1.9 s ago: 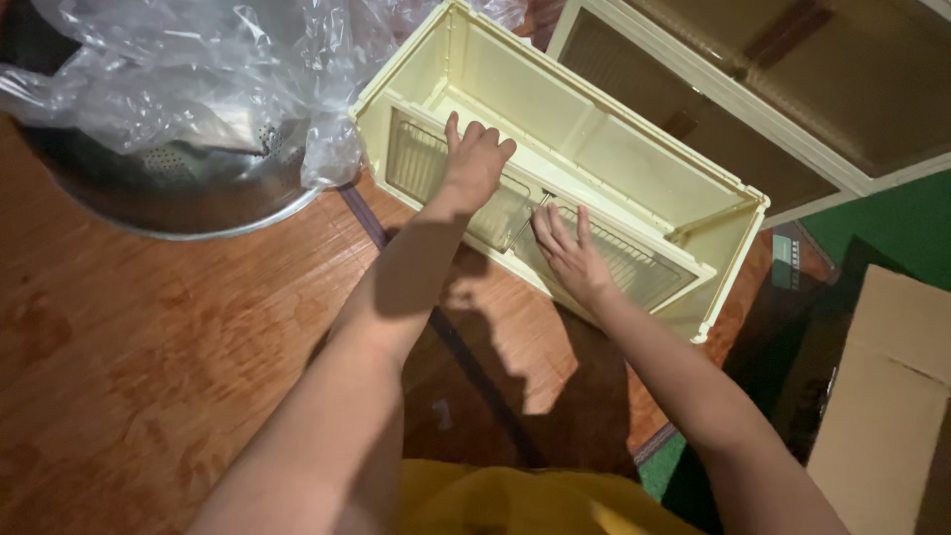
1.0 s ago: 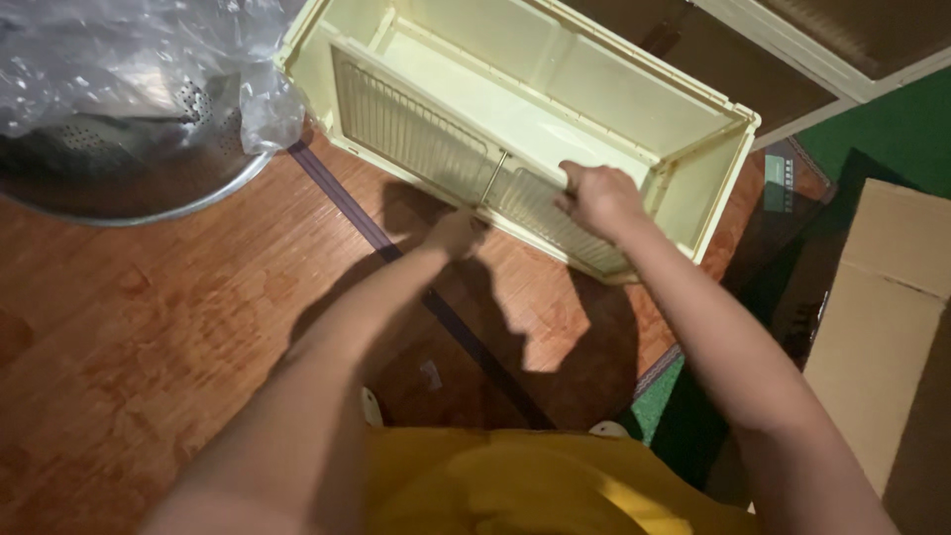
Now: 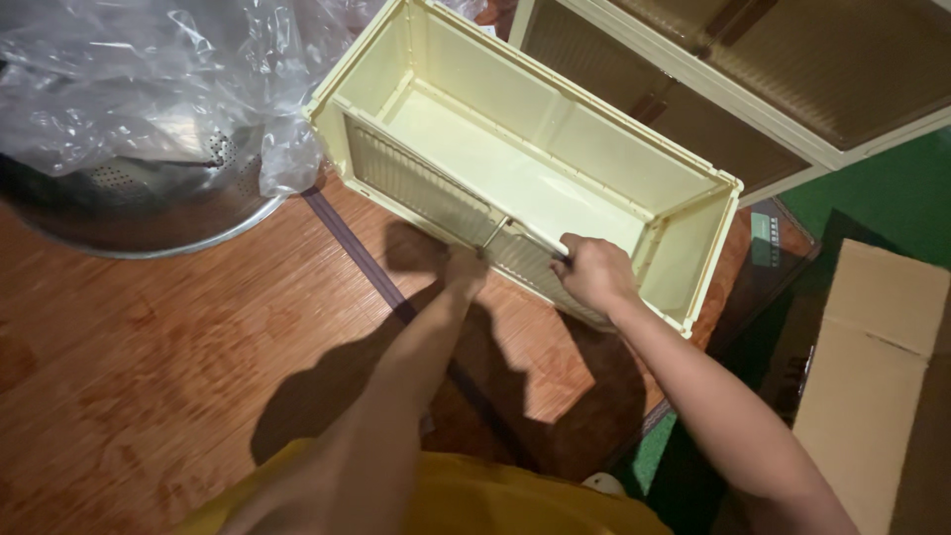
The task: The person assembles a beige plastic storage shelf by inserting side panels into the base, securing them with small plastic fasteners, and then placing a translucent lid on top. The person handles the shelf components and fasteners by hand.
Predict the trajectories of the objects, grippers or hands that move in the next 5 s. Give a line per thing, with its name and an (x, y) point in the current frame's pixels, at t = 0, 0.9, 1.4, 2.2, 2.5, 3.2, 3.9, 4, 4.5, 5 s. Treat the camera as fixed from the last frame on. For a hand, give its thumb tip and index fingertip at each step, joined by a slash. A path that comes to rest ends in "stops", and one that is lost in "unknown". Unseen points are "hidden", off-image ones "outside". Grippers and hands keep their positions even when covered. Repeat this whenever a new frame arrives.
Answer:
beige front frame with translucent ribbed doors: (490, 238) (484, 258) (494, 263) (505, 253) (497, 246) (493, 249) (467, 281) (476, 275) (490, 268) (485, 255)
beige plastic shelf body: (528, 166) (528, 166) (528, 166) (546, 193) (540, 187) (535, 182) (538, 195) (537, 191) (541, 184) (534, 183)
left hand: (482, 252)/(477, 254) (369, 160)/(386, 145) (381, 187)/(395, 176) (587, 326)/(583, 311) (560, 331)/(581, 294) (660, 335)/(663, 335) (612, 349)/(621, 324) (608, 352)/(613, 317) (463, 263)/(449, 220) (331, 175)/(342, 162)
right hand: (553, 263)/(566, 258) (547, 274)/(555, 264) (614, 263)/(626, 250) (699, 280)/(730, 255) (696, 279)/(728, 257) (698, 277)/(726, 259) (698, 294)/(730, 266) (694, 293)/(725, 265) (688, 287)/(720, 255) (666, 320)/(645, 280)

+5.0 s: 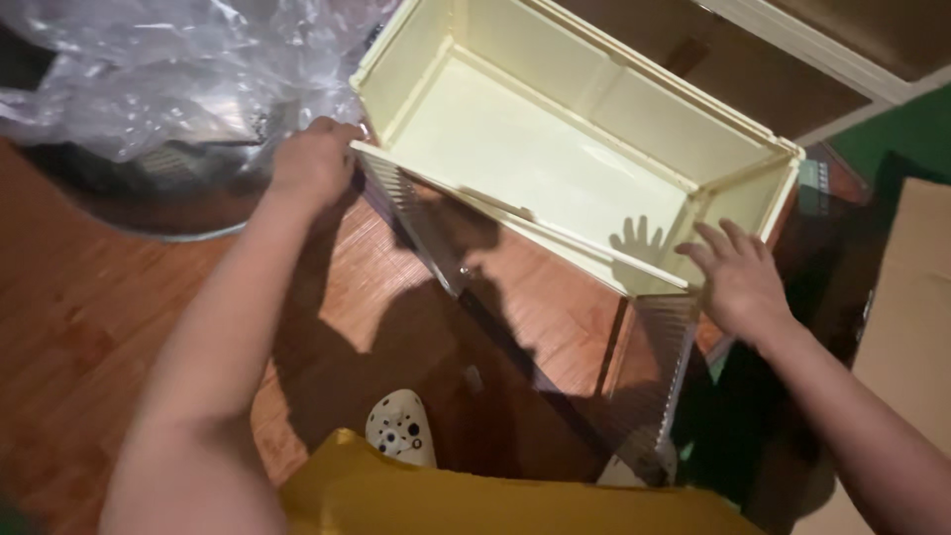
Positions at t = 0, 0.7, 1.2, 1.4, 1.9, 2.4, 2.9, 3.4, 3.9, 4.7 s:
beige front frame with translucent ribbed doors: (513, 226) (513, 235) (490, 222) (478, 216) (495, 213) (501, 207) (487, 220) stops
beige plastic shelf body: (568, 143) (568, 143) (568, 143) (568, 143) (559, 136) (561, 145) (547, 155) (540, 158) (541, 156) (532, 154)
left hand: (350, 153)/(360, 138) (353, 155)/(360, 139) (338, 141)/(337, 120) (333, 145)/(318, 120) (341, 91)/(333, 71) (347, 84)/(356, 100) (348, 82)/(365, 97) (341, 89)/(354, 107) (345, 88)/(363, 100) (344, 114)/(353, 93)
right hand: (705, 284)/(683, 244) (662, 307)/(681, 285) (592, 273)/(602, 221) (469, 222)/(456, 163) (335, 153)/(352, 149) (358, 123)/(377, 121) (354, 133)/(377, 131) (358, 136)/(381, 131) (353, 148)/(368, 119) (359, 141)/(369, 122)

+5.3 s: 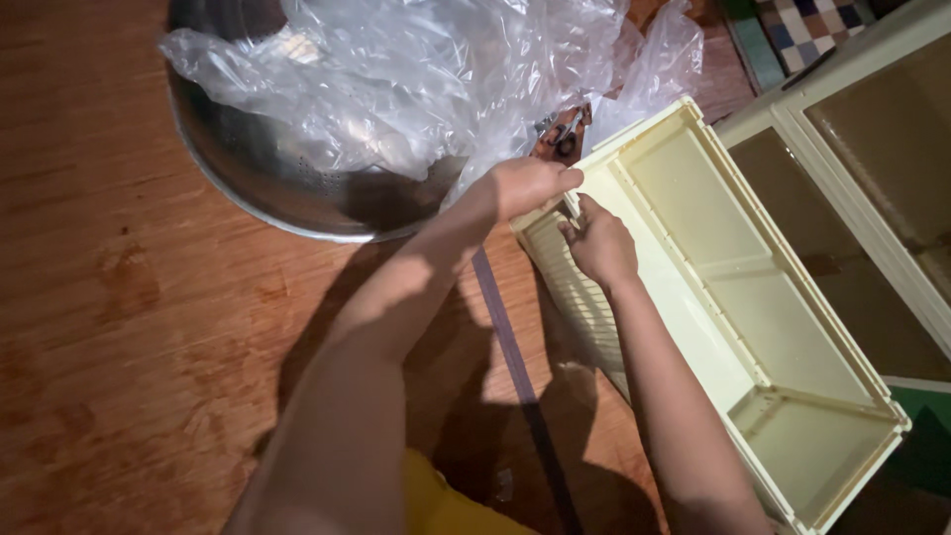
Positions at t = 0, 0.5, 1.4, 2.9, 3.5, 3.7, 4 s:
beige front frame with translucent ribbed doors: (654, 357) (656, 357) (650, 348) (665, 381) (642, 363) stops
beige plastic shelf body: (701, 309) (705, 308) (707, 301) (727, 337) (732, 338) (729, 336) (724, 333)
left hand: (563, 189)/(572, 188) (543, 201)/(575, 184) (532, 198)/(540, 176) outside outside/(762, 531) outside outside
right hand: (561, 226)/(577, 200) (560, 226)/(573, 204) (566, 226)/(574, 196) outside outside outside outside

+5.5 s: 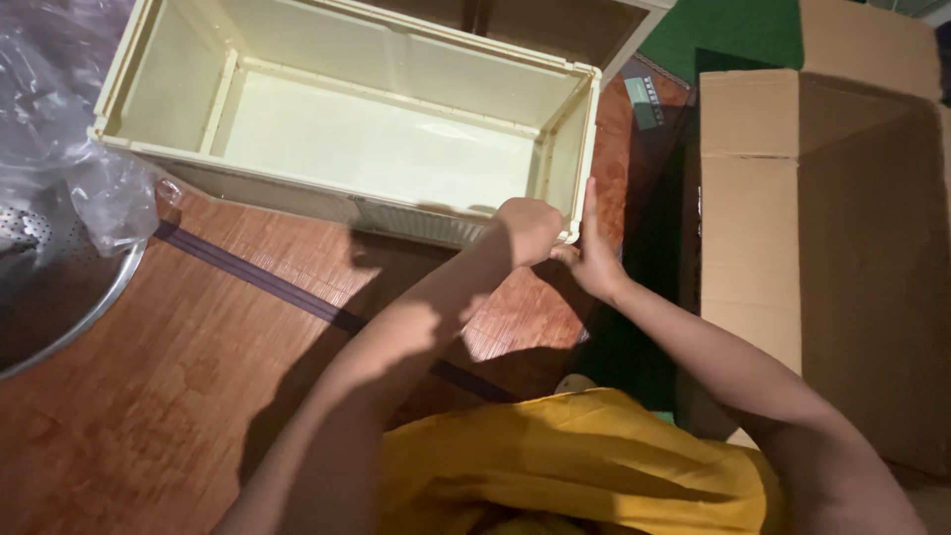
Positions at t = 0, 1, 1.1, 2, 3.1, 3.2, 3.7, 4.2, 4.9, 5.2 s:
beige front frame with translucent ribbed doors: (351, 205) (354, 205) (350, 204) (349, 195) (348, 188) (347, 188) (348, 186) (350, 189) (343, 181) (337, 179)
beige plastic shelf body: (371, 119) (365, 117) (360, 115) (359, 104) (373, 99) (368, 100) (375, 101) (376, 101) (365, 98) (366, 96)
left hand: (549, 253)/(541, 239) (553, 247)/(536, 239) (551, 241)/(544, 226) (548, 230)/(550, 220) (545, 225)/(540, 220) (534, 228)/(537, 225) (536, 225)/(539, 221) (553, 232)/(544, 226) (551, 247)/(546, 223) (492, 243)/(488, 251)
right hand: (551, 251)/(598, 179) (542, 263)/(548, 259) (537, 267)/(549, 252) (556, 238)/(563, 198) (562, 247)/(568, 207) (566, 246)/(575, 206) (564, 249)/(577, 209) (558, 246)/(575, 205) (571, 241)/(557, 229) (559, 244)/(545, 226)

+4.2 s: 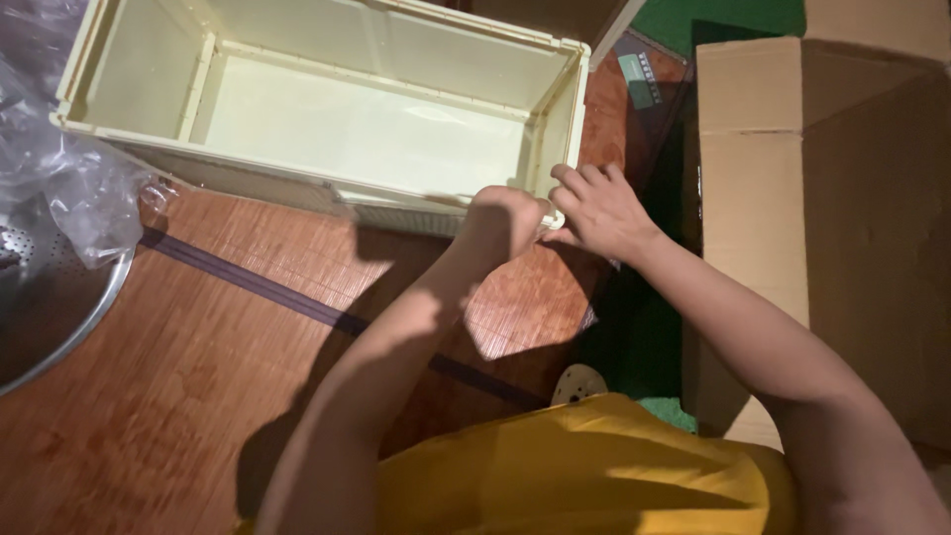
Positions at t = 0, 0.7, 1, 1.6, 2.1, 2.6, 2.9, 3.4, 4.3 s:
beige front frame with translucent ribbed doors: (330, 193) (319, 185) (316, 184) (318, 188) (324, 193) (325, 187) (319, 189) (325, 180) (306, 179)
left hand: (540, 226)/(531, 220) (535, 242)/(527, 217) (478, 240)/(476, 248) (511, 245)/(516, 229) (507, 262)/(522, 240) (504, 253)/(516, 239) (511, 241)/(522, 235) (527, 263)/(546, 231) (540, 245)/(542, 227)
right hand: (545, 240)/(560, 197) (559, 234)/(544, 222) (547, 238)/(532, 221) (540, 237)/(540, 217) (528, 255)/(578, 182) (529, 248)/(532, 244) (523, 248)/(525, 243) (532, 252)/(530, 243) (586, 157)/(578, 141)

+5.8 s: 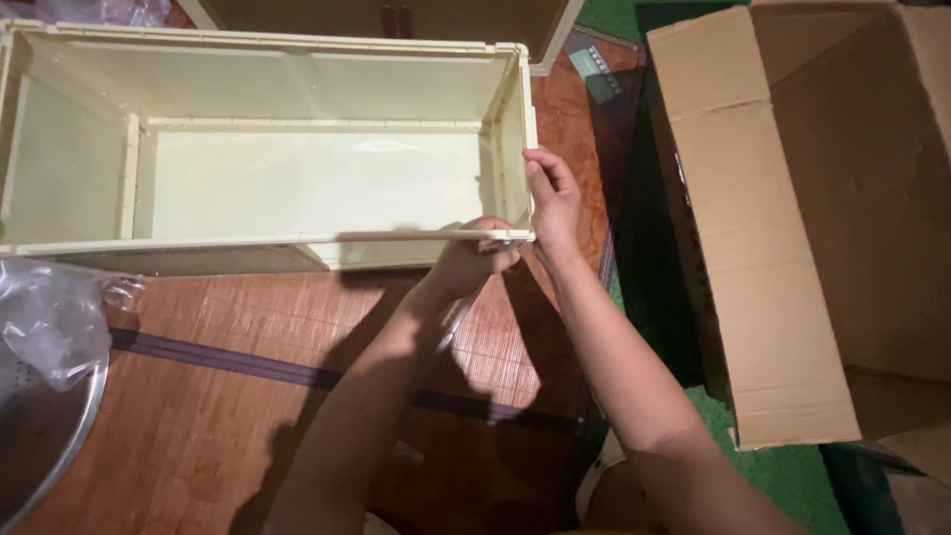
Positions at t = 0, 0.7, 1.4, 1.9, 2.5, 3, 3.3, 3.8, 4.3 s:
beige front frame with translucent ribbed doors: (290, 247) (284, 240) (277, 240) (284, 237) (290, 238) (254, 235) (262, 234) (270, 233) (275, 237)
beige plastic shelf body: (297, 155) (300, 150) (293, 148) (306, 145) (306, 151) (270, 157) (276, 154) (286, 146) (299, 145)

